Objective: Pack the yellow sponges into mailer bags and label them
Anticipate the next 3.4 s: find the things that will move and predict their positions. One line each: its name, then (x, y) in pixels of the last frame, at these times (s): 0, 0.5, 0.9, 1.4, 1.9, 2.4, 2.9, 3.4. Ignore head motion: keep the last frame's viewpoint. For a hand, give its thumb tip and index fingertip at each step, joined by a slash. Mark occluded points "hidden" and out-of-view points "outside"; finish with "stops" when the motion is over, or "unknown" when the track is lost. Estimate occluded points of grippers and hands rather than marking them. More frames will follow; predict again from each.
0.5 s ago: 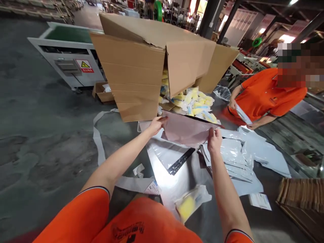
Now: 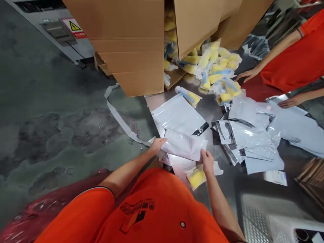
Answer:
white mailer bag: (183, 145) (184, 144) (185, 142) (182, 142) (183, 142) (180, 135) (186, 139) (228, 139)
left hand: (168, 139)/(163, 145) (182, 154)/(185, 145) (182, 151)/(184, 143) (175, 128)/(176, 132) (174, 131)/(174, 134) (189, 148)/(190, 135) (182, 133)/(181, 124) (176, 131)/(174, 123)
right hand: (202, 150)/(204, 157) (200, 149)/(202, 157) (175, 131)/(175, 129) (176, 130)/(177, 131) (177, 128)/(178, 131) (208, 113)/(207, 117) (199, 140)/(201, 141) (245, 135)/(242, 138)

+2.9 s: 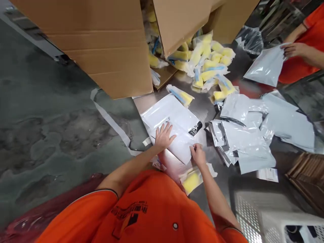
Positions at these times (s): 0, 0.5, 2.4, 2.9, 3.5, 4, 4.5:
wrapped yellow sponge: (194, 180) (194, 180) (190, 149) hidden hidden hidden hidden
white mailer bag: (178, 143) (217, 141) hidden hidden hidden hidden hidden
white mailer bag: (170, 113) (170, 113) (168, 120) (180, 128) (179, 140) (178, 142) (193, 115)
left hand: (175, 136)/(173, 125) (167, 134)/(165, 125) (177, 134)/(178, 135) (182, 144)/(184, 148) (157, 149)/(168, 140) (160, 151)/(166, 144) (162, 114)/(158, 117)
right hand: (192, 142)/(195, 143) (239, 139)/(235, 141) (193, 148)/(192, 151) unknown

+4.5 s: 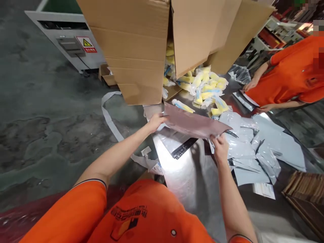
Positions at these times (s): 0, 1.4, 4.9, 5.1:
white mailer bag: (194, 124) (180, 160) (218, 199) (218, 199)
left hand: (169, 118)/(166, 121) (171, 150)/(173, 148) unknown
right hand: (211, 137)/(208, 139) (169, 139)/(169, 141) (235, 134)/(247, 131) (233, 144)/(240, 136)

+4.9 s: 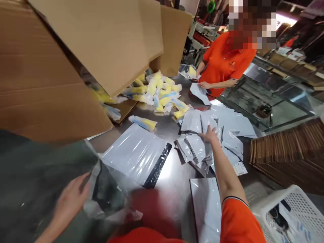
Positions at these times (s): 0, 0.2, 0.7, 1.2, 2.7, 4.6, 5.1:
sealed white mailer bag: (209, 123) (209, 129) (239, 146) (253, 200) (254, 211) hidden hidden
sealed white mailer bag: (191, 122) (191, 122) (197, 127) (205, 150) (205, 150) hidden hidden
sealed white mailer bag: hidden hidden (198, 155) (218, 179) (224, 202) (240, 178) (229, 183)
right hand: (200, 133)/(208, 125) (202, 142)/(205, 132) (227, 166)/(234, 156) (241, 213)/(251, 211) outside/(220, 230) (242, 202)/(243, 208) (181, 151)/(182, 148)

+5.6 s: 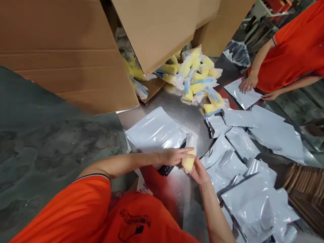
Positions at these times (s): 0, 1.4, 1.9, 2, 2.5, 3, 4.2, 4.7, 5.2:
white mailer bag: (157, 135) (168, 156) (171, 154) (170, 159) (166, 176) (168, 175) (165, 176) (166, 169) (164, 170)
left hand: (181, 154)/(188, 152) (144, 166)/(158, 158) (147, 166)/(157, 163) (147, 164)/(153, 162) (146, 165)/(143, 167) (162, 181)/(165, 170) (154, 155)/(156, 159) (171, 178)/(173, 162) (171, 168)/(175, 156)

